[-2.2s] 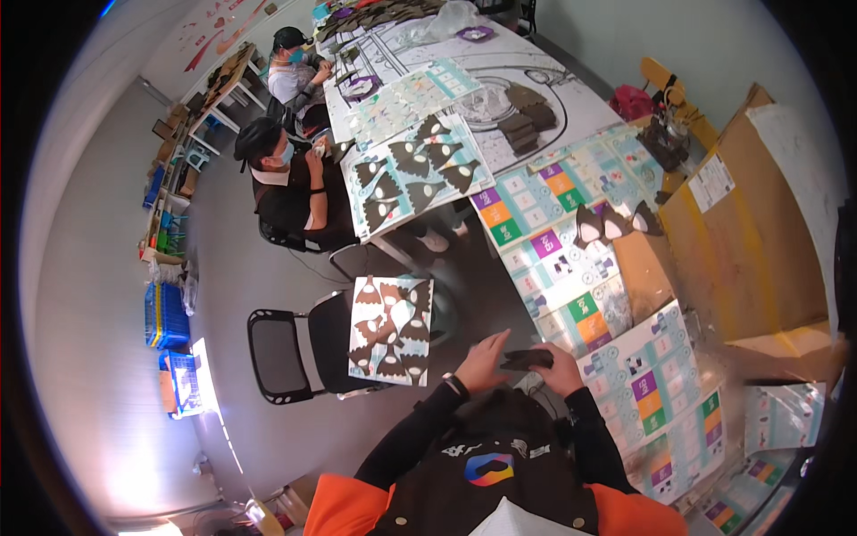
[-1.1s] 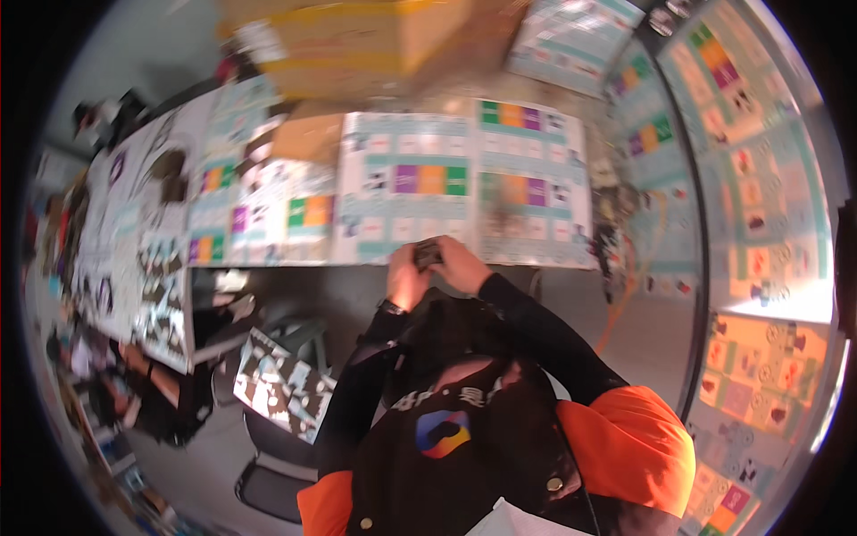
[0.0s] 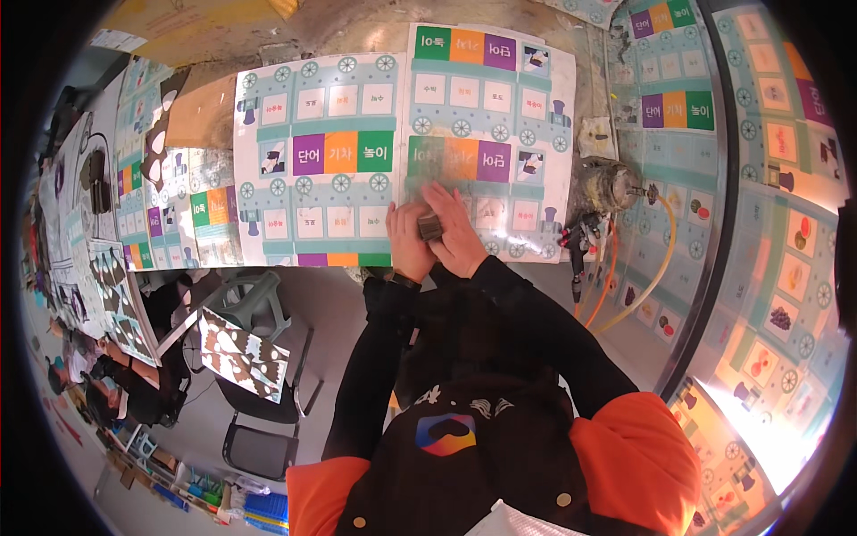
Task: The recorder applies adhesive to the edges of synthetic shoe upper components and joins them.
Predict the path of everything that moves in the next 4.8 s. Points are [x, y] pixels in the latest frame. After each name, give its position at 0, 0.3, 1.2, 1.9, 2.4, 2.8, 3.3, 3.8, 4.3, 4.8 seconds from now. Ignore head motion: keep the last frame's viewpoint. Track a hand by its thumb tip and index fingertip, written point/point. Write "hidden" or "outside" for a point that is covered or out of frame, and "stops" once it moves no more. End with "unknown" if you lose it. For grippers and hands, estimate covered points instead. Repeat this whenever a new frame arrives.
stack of brown scalloped shoe upper pieces: [428, 225] [425, 226] [305, 235] [292, 240] [325, 247] [396, 222] [428, 203] [445, 191] [433, 174] [431, 175]
left hand: [438, 227]/[427, 206] [430, 223]/[422, 206] [284, 258]/[267, 239] [289, 269]/[272, 255] [306, 272]/[294, 251] [372, 236]/[357, 222] [418, 184]/[426, 161] [435, 169]/[453, 126] [435, 199]/[421, 165] [434, 202]/[420, 170]
right hand: [434, 239]/[428, 191] [430, 233]/[421, 191] [322, 267]/[323, 214] [313, 276]/[335, 233] [339, 270]/[343, 244] [403, 234]/[416, 223] [425, 207]/[424, 213] [426, 258]/[432, 255] [439, 202]/[451, 164] [447, 198]/[448, 160]

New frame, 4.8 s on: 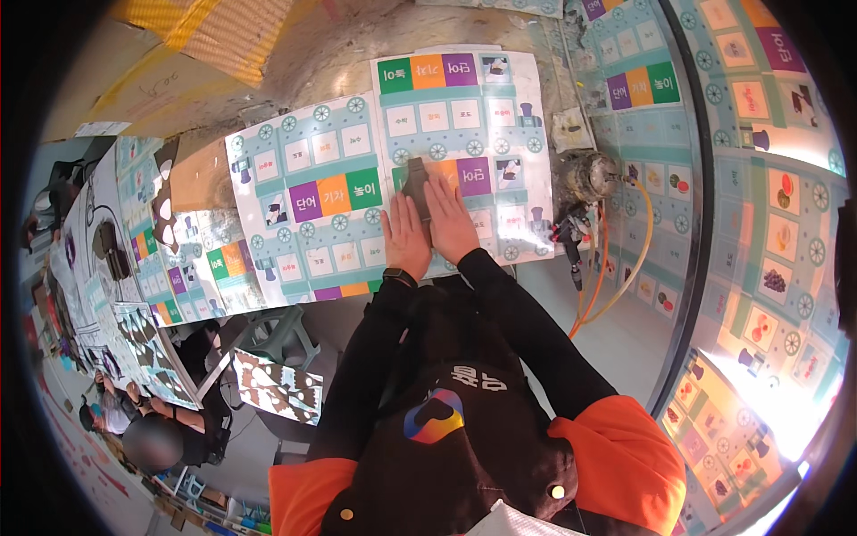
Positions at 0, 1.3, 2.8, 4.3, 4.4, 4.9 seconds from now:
adhesive spray gun: [569, 228] [569, 228] [566, 226] [525, 213] stops
left hand: [426, 225]/[407, 198] [411, 198]/[407, 172] [435, 231]/[428, 205] [415, 195]/[410, 188] [414, 195]/[409, 188] [407, 188]/[407, 187]
right hand: [436, 219]/[429, 185] [435, 188]/[426, 169] [562, 248]/[577, 222] [523, 237]/[533, 215] stops

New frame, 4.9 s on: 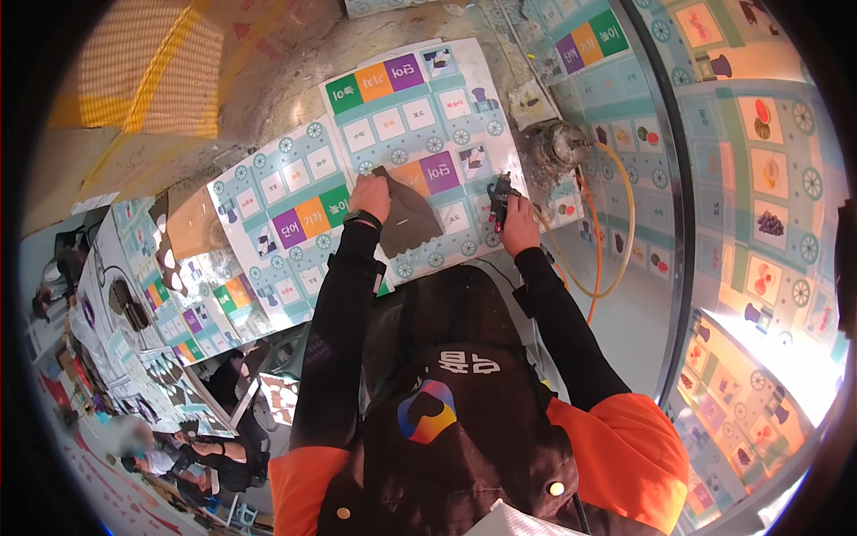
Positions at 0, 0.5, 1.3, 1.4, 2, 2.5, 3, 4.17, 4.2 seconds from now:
adhesive spray gun: [499, 198] [501, 200] [497, 202] [480, 207] [403, 180] [395, 181] [398, 186] [514, 199] [517, 201]
left hand: [383, 195]/[382, 194] [382, 191]/[380, 192] [389, 227]/[389, 213] [400, 237]/[400, 219] [417, 228]/[406, 208] [419, 229]/[406, 208] [420, 229]/[407, 208] [398, 217]/[368, 201] [398, 217]/[368, 201]
right hand: [510, 218]/[510, 201] [505, 222]/[510, 199] [505, 219]/[503, 200] [492, 220]/[489, 202] [428, 191]/[426, 183] [420, 188]/[423, 180] [423, 193]/[420, 180] [518, 214]/[520, 193] [523, 216]/[526, 195]

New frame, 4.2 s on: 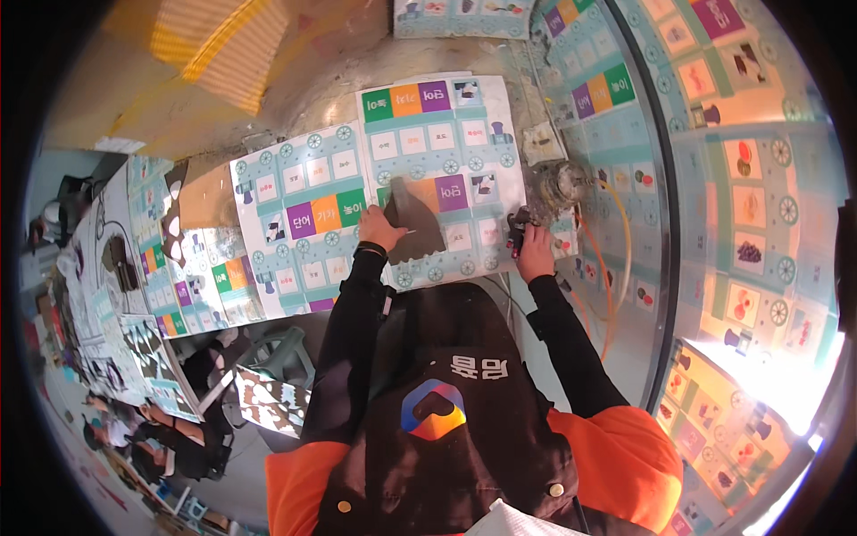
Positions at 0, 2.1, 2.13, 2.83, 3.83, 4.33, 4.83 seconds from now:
stack of brown scalloped shoe upper pieces: [412, 224] [227, 430] [225, 430] [191, 398] [125, 289] [133, 280] [118, 289]
adhesive spray gun: [518, 229] [503, 259] stops
left hand: [404, 231]/[378, 211] [235, 430]/[223, 414] [234, 430]/[221, 414] [196, 397]/[184, 370] [118, 296]/[123, 294] [128, 281]/[121, 292] [186, 311]/[184, 306]
right hand: [521, 245]/[526, 226] [235, 436]/[225, 409] [234, 437]/[225, 411] [171, 378]/[178, 372] [173, 282]/[178, 280] [212, 258]/[217, 257] [212, 203]/[223, 196]

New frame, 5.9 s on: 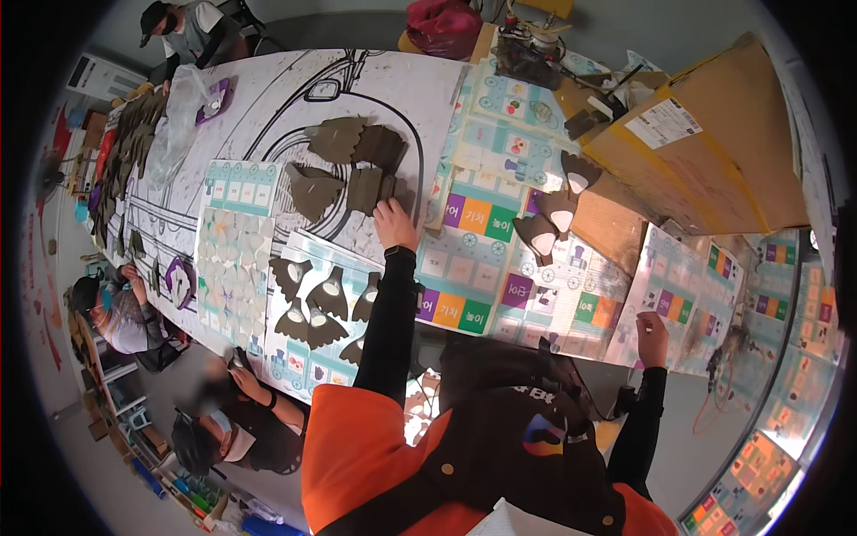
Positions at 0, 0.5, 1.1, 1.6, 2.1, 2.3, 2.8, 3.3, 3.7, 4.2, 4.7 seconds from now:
stack of small brown strips: [390, 192] [400, 195] [459, 232] [600, 349] [596, 380] [578, 395] [591, 448] [664, 391] [677, 353] stops
left hand: [406, 212]/[394, 203] [405, 209]/[401, 203] [457, 241]/[451, 232] [582, 335]/[577, 323] [584, 355]/[577, 343] [571, 364]/[563, 353] [584, 421]/[577, 412] [638, 379]/[641, 371] [647, 349]/[648, 340] stops
right hand: [642, 320]/[641, 317] [642, 326]/[642, 323] [636, 311]/[639, 303] [591, 335]/[589, 325] [590, 363]/[587, 352] [578, 378]/[573, 368] [591, 421]/[586, 409] [646, 380]/[650, 369] [660, 349]/[662, 341] stops

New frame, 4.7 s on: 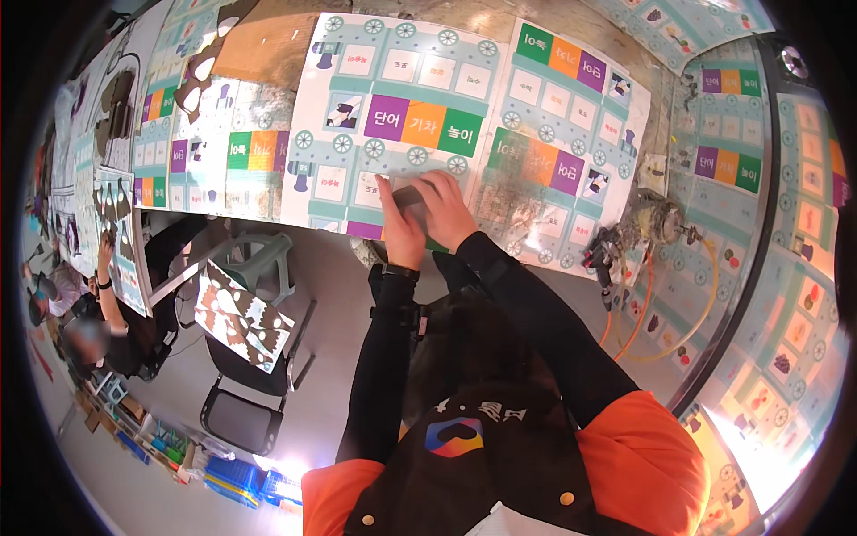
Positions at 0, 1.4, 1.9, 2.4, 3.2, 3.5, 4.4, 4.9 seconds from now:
stack of small brown strips: [407, 197] [409, 217] [328, 301] [258, 403] [255, 410] [269, 374] [244, 345] [252, 367]
left hand: [406, 209]/[382, 178] [406, 228]/[395, 201] [324, 327]/[306, 277] [268, 418]/[234, 386] [280, 431]/[223, 401] [256, 399]/[243, 337] [257, 353]/[245, 337] [258, 375]/[253, 354]
right hand: [430, 207]/[417, 182] [426, 225]/[418, 205] [348, 327]/[344, 298] [282, 417]/[276, 394] [287, 420]/[274, 397] [288, 401]/[282, 366] [266, 379]/[254, 342] [278, 397]/[257, 369]

